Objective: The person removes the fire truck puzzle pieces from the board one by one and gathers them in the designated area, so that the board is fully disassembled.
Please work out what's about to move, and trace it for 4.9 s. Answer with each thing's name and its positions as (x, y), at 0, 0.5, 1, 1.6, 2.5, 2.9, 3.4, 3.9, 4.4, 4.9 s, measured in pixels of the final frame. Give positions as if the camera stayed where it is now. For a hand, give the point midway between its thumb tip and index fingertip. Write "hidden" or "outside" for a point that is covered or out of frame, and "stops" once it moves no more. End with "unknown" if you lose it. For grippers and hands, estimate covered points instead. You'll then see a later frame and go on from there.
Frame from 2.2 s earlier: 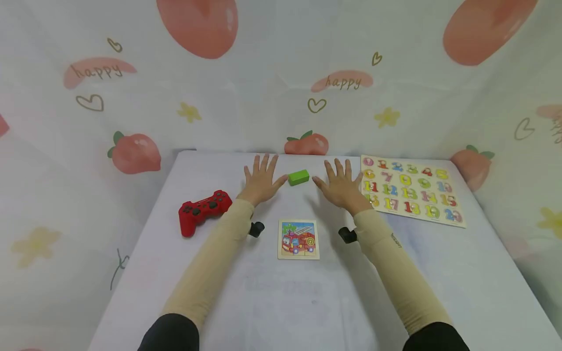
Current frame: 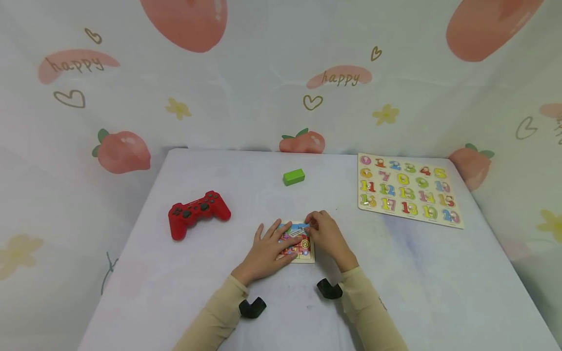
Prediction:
blue sky and ladder puzzle piece: (305, 228) (306, 228) (346, 227) (362, 229) stops
red and yellow truck body puzzle piece: (305, 242) (305, 242) (305, 242) (305, 242) (305, 242) (305, 242) (304, 242) (317, 238) (361, 247) (363, 248)
right hand: (304, 228) (307, 223) (348, 222) (364, 225) (307, 240) (306, 243) (307, 239) (321, 235) (366, 244) (368, 245)

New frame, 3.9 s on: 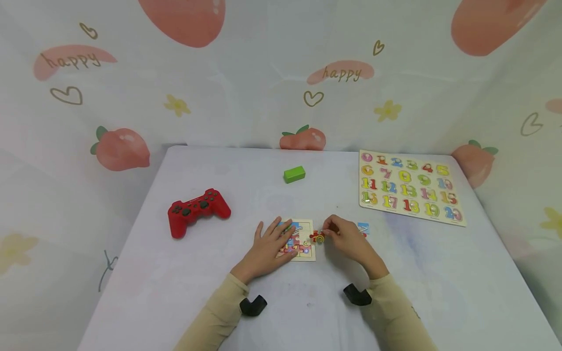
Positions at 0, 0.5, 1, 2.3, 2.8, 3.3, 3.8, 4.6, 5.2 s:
red and yellow truck body puzzle piece: (318, 237) (362, 245) stops
rear wheel corner puzzle piece: (306, 252) (306, 252) (306, 252) (306, 252) (306, 251) (303, 250) (367, 260) (371, 264) (370, 265)
right hand: (322, 233) (367, 242) (369, 243) (305, 252) (305, 252) (306, 248) (368, 256) (373, 261) (372, 262)

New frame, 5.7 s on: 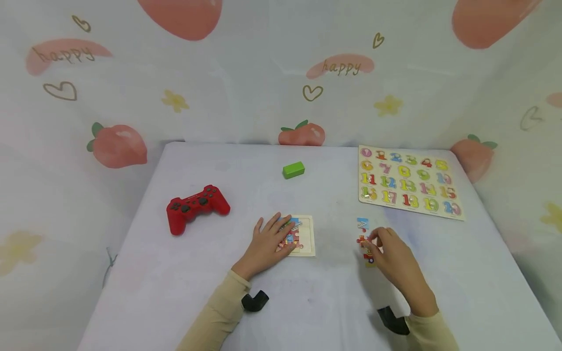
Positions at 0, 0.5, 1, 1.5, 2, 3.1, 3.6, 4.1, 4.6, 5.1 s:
blue sky puzzle piece with green tab: (295, 222) (295, 222) (293, 223) (292, 222) (307, 221) (342, 220) stops
right hand: (364, 245) (298, 229) (295, 229) (296, 228) (315, 221) (344, 221) (346, 225) (344, 209) (298, 237) (294, 238)

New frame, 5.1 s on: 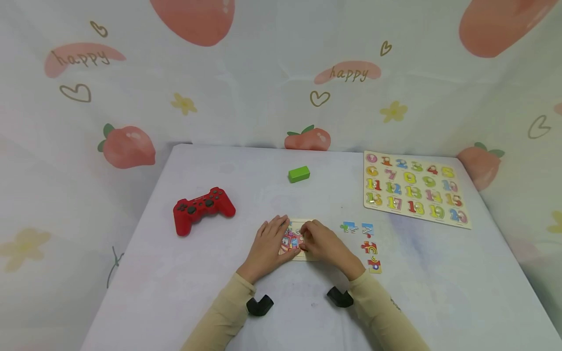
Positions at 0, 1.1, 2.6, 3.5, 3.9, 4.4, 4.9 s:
red and blue truck window puzzle piece: (298, 240) (353, 247) stops
red wheel edge puzzle piece: (301, 250) (301, 250) (301, 250) (301, 250) (296, 250) (295, 250) (318, 247)
right hand: (298, 241) (355, 243) (352, 245) (300, 252) (300, 251) (300, 249) (324, 245)

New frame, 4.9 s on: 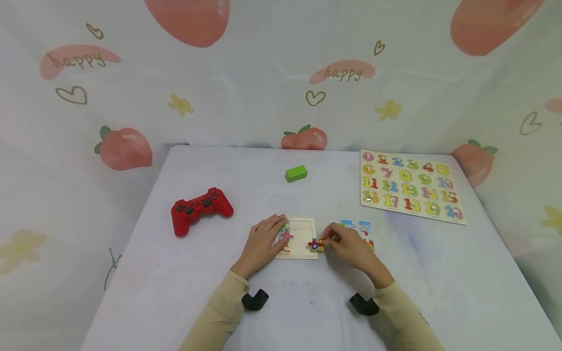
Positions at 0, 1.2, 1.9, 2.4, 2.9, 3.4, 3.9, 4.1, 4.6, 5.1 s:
red wheel edge puzzle piece: (315, 245) (349, 259) stops
green tree corner puzzle piece: (285, 227) (285, 227) (285, 227) (285, 227) (285, 227) (283, 227) (284, 226) (284, 225) (309, 222) (329, 224)
right hand: (322, 243) (353, 261) (339, 250) (288, 234) (285, 234) (285, 232) (285, 230) (286, 227) (309, 223) (330, 226)

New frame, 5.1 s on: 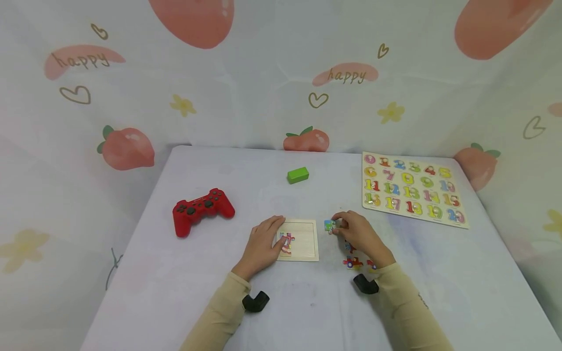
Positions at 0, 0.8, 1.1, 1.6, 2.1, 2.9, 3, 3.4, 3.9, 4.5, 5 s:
truck windshield puzzle piece: (287, 239) (287, 239) (287, 239) (287, 239) (287, 239) (285, 240) (285, 240) (285, 239) (290, 237) (334, 240) (333, 241)
right hand: (331, 228) (333, 229) (333, 229) (302, 234) (286, 242) (286, 234) (286, 234) (286, 234) (293, 231) (336, 235) (334, 241)

